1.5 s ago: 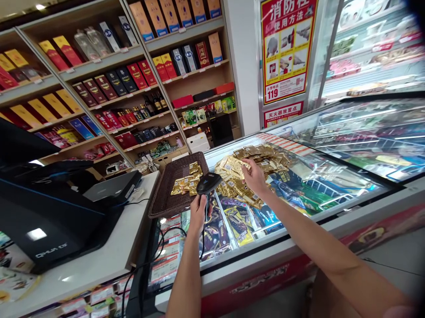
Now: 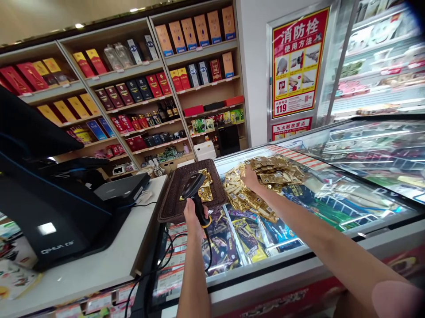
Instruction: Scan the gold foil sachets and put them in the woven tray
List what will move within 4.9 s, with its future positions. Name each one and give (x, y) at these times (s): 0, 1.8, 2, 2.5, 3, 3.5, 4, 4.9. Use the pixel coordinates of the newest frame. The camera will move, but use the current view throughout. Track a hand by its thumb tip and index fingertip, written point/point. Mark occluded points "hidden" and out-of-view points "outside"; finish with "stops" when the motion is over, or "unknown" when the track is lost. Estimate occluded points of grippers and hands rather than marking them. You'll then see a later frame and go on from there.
black handheld barcode scanner: (195, 188) (180, 192) (187, 189) (206, 188) (208, 188) (223, 195) (222, 195) (180, 193)
gold foil sachet: hidden hidden hidden (250, 197) (252, 184) (251, 180) (250, 183) (204, 190)
left hand: (190, 198)/(201, 198) (174, 200)/(188, 205) (181, 199)/(194, 201) (202, 196)/(209, 203) (204, 197)/(209, 205) (217, 202)/(218, 212) (216, 202)/(217, 212) (177, 201)/(188, 206)

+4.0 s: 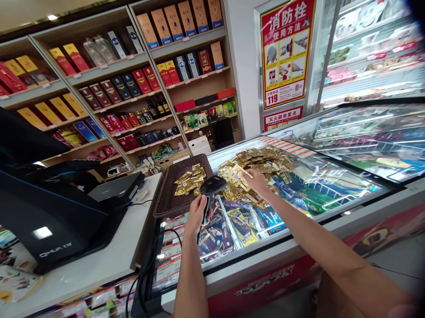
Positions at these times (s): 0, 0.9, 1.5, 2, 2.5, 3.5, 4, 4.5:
black handheld barcode scanner: (212, 188) (171, 189) (187, 183) (197, 183) (209, 186) (164, 193) (174, 190) (191, 184)
gold foil sachet: (240, 175) (196, 185) hidden hidden hidden hidden hidden hidden
gold foil sachet: hidden hidden (231, 193) (239, 171) (239, 170) (203, 183) hidden hidden
left hand: (206, 195)/(208, 205) (168, 197)/(181, 201) (184, 192)/(193, 195) (194, 191)/(201, 198) (205, 194)/(207, 204) (165, 199)/(176, 203) (174, 196)/(184, 200) (191, 192)/(198, 197)
right hand: (243, 172)/(243, 174) (193, 183)/(196, 183) (229, 192)/(236, 185) (239, 176)/(241, 174) (242, 171)/(246, 167) (206, 183)/(209, 183) (220, 176)/(218, 176) (226, 193)/(227, 181)

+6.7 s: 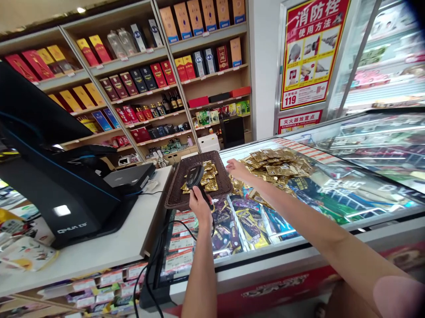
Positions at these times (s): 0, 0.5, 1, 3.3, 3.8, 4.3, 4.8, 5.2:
black handheld barcode scanner: (195, 178) (209, 177) (211, 177) (198, 179) (206, 178) (210, 177) (212, 178) (229, 182)
gold foil sachet: hidden (270, 192) (246, 166) hidden hidden hidden hidden hidden
left hand: (194, 187)/(203, 193) (208, 184)/(213, 192) (210, 186)/(214, 193) (199, 187)/(206, 191) (207, 186)/(211, 193) (210, 186)/(213, 193) (212, 186)/(216, 193) (227, 190)/(227, 198)
right hand: (227, 170)/(226, 164) (284, 195)/(269, 188) (249, 173)/(250, 171) (236, 189)/(234, 183) (242, 190)/(247, 180) (248, 181)/(253, 175) (253, 174)/(254, 171) (257, 169)/(258, 167)

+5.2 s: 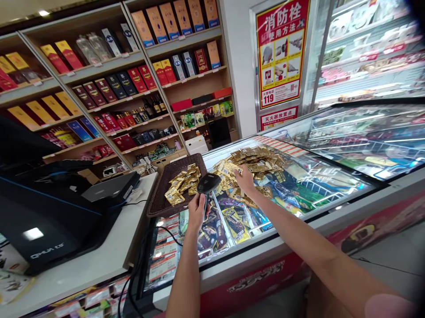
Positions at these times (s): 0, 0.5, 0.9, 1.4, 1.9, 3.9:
black handheld barcode scanner: (207, 185) (205, 185) (159, 195) (180, 186) (188, 184) hidden
left hand: (204, 194)/(207, 202) (203, 194)/(205, 201) (159, 202)/(172, 204) (179, 193)/(187, 199) (188, 191)/(194, 199) unknown

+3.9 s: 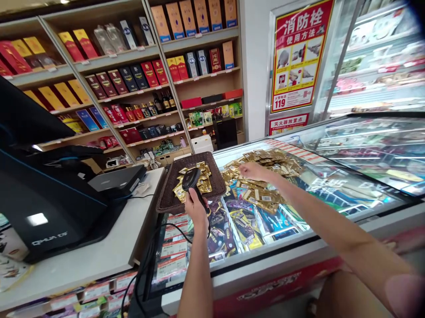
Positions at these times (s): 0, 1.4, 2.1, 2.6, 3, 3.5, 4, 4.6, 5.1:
black handheld barcode scanner: hidden (225, 184) (217, 181) (191, 183) (201, 179) (205, 180) (221, 182) (232, 188) (177, 186)
gold foil sachet: hidden (244, 172) (244, 175) (204, 171) hidden hidden hidden hidden hidden
gold foil sachet: hidden hidden hidden hidden (257, 198) (251, 194) (253, 179) (254, 178) (223, 177)
right hand: (240, 176)/(239, 174) (249, 167)/(248, 170) (248, 168)/(246, 171) (206, 167)/(206, 164) (245, 188)/(249, 181) (258, 205)/(251, 189) (258, 175)/(255, 174) (258, 175)/(256, 174) (226, 175)/(224, 169)

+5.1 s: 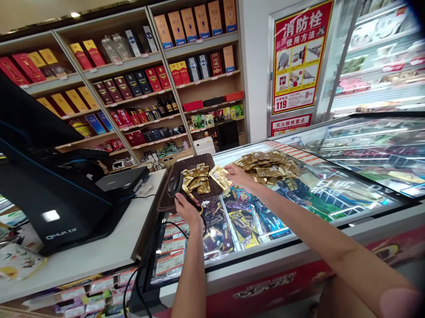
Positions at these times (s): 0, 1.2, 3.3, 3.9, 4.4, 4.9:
black handheld barcode scanner: (176, 186) (199, 181) (191, 182) (200, 181) (221, 185) (225, 188)
left hand: (178, 194)/(188, 198) (199, 189)/(204, 195) (192, 191)/(199, 196) (200, 189)/(205, 195) (218, 192)/(219, 201) (223, 194)/(223, 202)
right hand: (224, 176)/(223, 170) (248, 184)/(248, 177) (242, 175)/(240, 176) (249, 180)/(248, 173) (250, 175)/(248, 169) (249, 174)/(248, 169)

